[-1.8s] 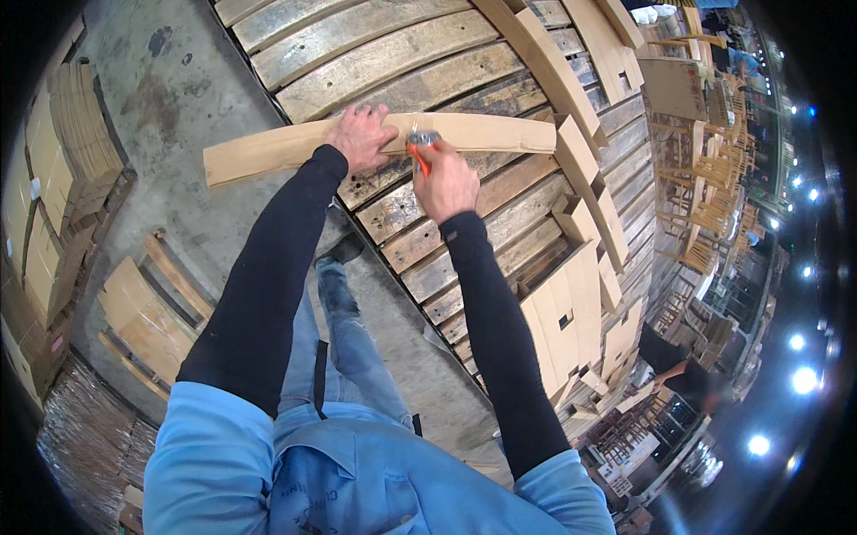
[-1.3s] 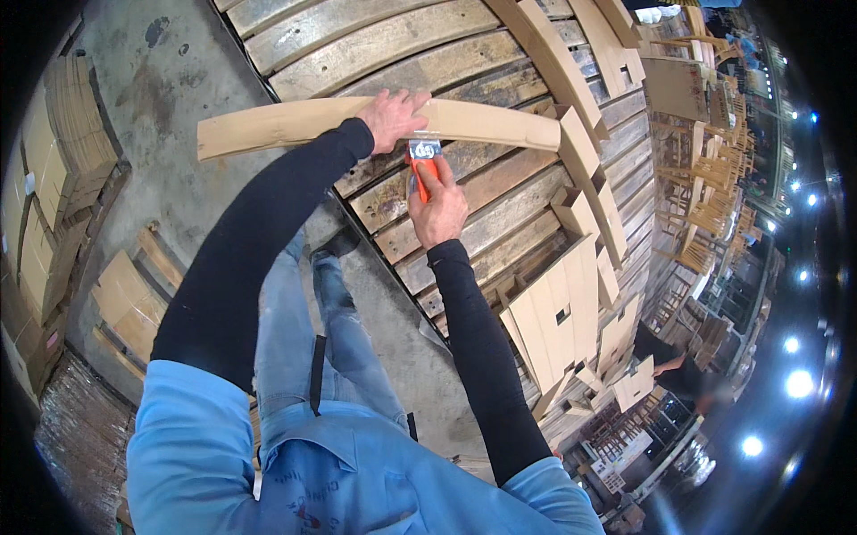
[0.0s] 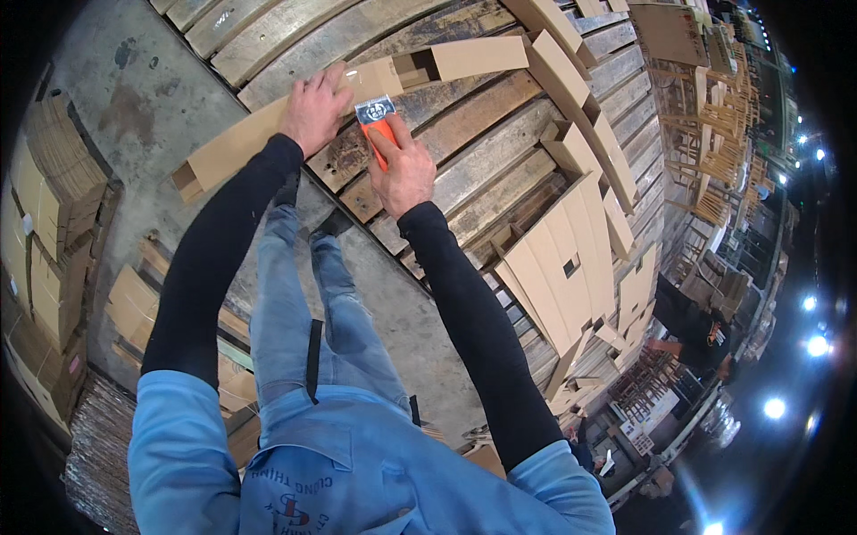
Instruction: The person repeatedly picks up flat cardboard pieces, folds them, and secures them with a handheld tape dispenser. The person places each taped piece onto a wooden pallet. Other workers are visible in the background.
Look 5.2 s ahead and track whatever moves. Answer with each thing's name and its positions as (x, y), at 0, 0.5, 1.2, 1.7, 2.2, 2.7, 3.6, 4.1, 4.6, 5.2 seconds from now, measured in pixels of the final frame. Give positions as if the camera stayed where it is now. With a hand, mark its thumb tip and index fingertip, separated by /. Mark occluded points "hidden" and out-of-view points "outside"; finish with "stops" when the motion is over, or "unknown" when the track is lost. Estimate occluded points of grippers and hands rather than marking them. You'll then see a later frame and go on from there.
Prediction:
orange tape dispenser: (379, 128) (354, 105) (387, 205) (405, 257) (425, 344) (422, 299) (493, 322) (518, 347) stops
long folded cardboard sleeve: (345, 91) (341, 109) (342, 102) (344, 123) outside outside stops
left hand: (335, 117)/(343, 94) (339, 129)/(335, 92) (374, 116)/(354, 81) (339, 144)/(354, 121) outside (218, 247)/(209, 222) (480, 214)/(450, 172) (508, 193)/(500, 145) (512, 231)/(512, 204) (524, 243)/(516, 220)
right hand: (376, 161)/(373, 134) (359, 116)/(355, 101) (364, 154)/(364, 139) (404, 265)/(413, 244) (422, 341)/(440, 329) (424, 295)/(424, 296) (489, 321)/(485, 324) (508, 326)/(515, 335) (523, 286)/(533, 294) (518, 273)/(536, 278)

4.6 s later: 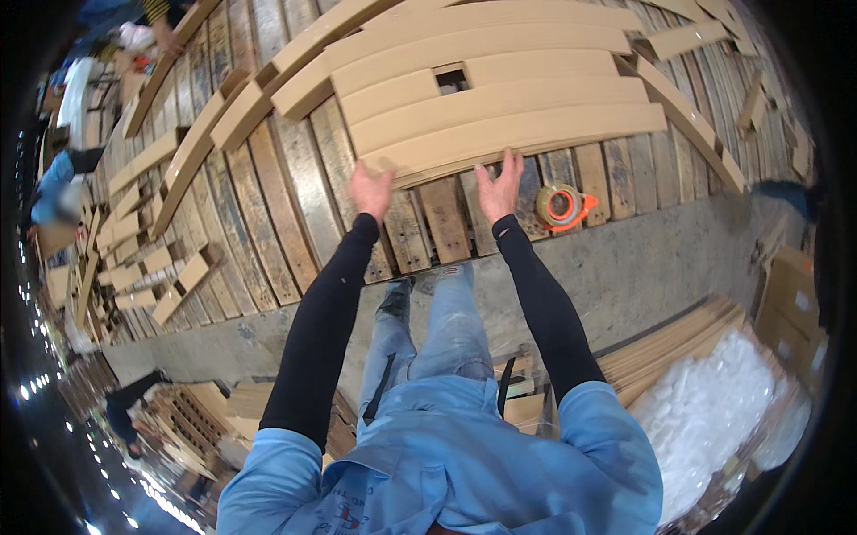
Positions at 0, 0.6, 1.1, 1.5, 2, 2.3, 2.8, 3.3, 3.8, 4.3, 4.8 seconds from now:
orange tape dispenser: (565, 207) (565, 207) (565, 207) (565, 207) (565, 207) (565, 207) (565, 207) (565, 207) (565, 207) (565, 207) (516, 249)
creased cardboard piece with square cutout: (489, 91) (495, 69) (516, 48) (342, 152) (283, 288) (287, 284) (294, 270) (298, 281) (299, 290) (289, 234) (300, 214)
left hand: (391, 170)/(365, 162) (427, 148)/(404, 146) (438, 128)/(426, 123) (265, 297)/(260, 274) (268, 346)/(265, 349) (301, 324)/(292, 324) (309, 303)/(297, 300) (307, 308)/(305, 303) (293, 310)/(287, 300) (303, 292)/(287, 291) (319, 248)/(306, 244)
right hand: (478, 168)/(512, 150) (482, 154)/(512, 129) (510, 148)/(524, 115) (535, 166)/(506, 141) (343, 309)/(342, 301) (350, 290)/(358, 281) (325, 239)/(313, 215) (341, 277)/(312, 269) (348, 288)/(323, 280) (586, 215)/(607, 223) (535, 254)/(529, 231)

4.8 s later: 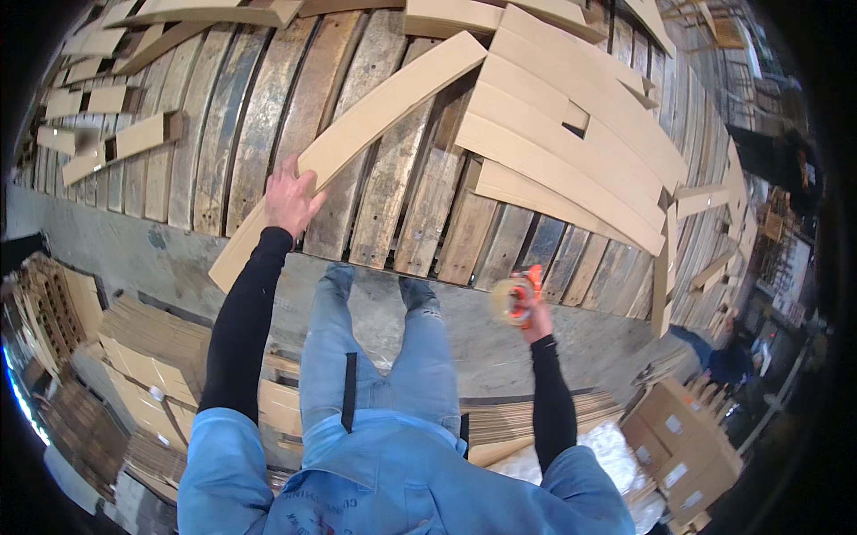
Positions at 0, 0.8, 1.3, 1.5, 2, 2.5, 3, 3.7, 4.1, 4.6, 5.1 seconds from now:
orange tape dispenser: (517, 297) (343, 143) (385, 173) (385, 172) (338, 188) (382, 220) (356, 193) (370, 185) (385, 191) (421, 230) (532, 307)
creased cardboard piece with square cutout: (337, 144) (333, 162) (334, 165) (333, 165) (337, 194) (338, 200) (331, 193) (329, 180) (333, 179) (330, 175) (188, 125)
left hand: (324, 191)/(312, 179) (342, 191)/(331, 177) (345, 183)/(343, 168) (358, 166)/(368, 146) (348, 211)/(327, 179) (351, 208)/(337, 189) (342, 216)/(328, 189) (344, 199)/(327, 173) (363, 184)/(329, 166) (359, 176)/(347, 150) (271, 164)/(255, 137)
right hand: (521, 305)/(521, 283) (355, 153)/(356, 141) (396, 196)/(392, 172) (393, 196)/(390, 171) (352, 214)/(340, 185) (395, 246)/(382, 216) (369, 222)/(357, 192) (384, 218)/(370, 189) (385, 215)/(380, 194) (422, 243)/(418, 221) (538, 312)/(540, 303)

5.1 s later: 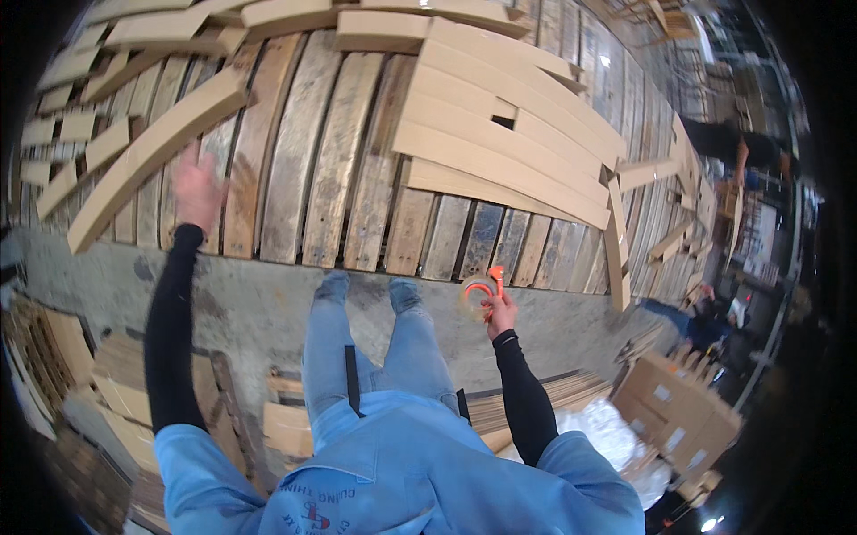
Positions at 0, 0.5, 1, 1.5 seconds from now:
orange tape dispenser: (483, 293) (511, 268) (519, 260) (519, 260)
flat cardboard sheet with square cutout: (514, 123) (533, 141) (473, 307) (373, 271)
left hand: (225, 181)/(210, 156) (396, 123)/(384, 115) (215, 362)/(211, 351) (208, 333)/(207, 327)
right hand: (489, 296)/(490, 288) (530, 269)/(540, 267) (472, 362)/(469, 306) (457, 330)/(438, 296)

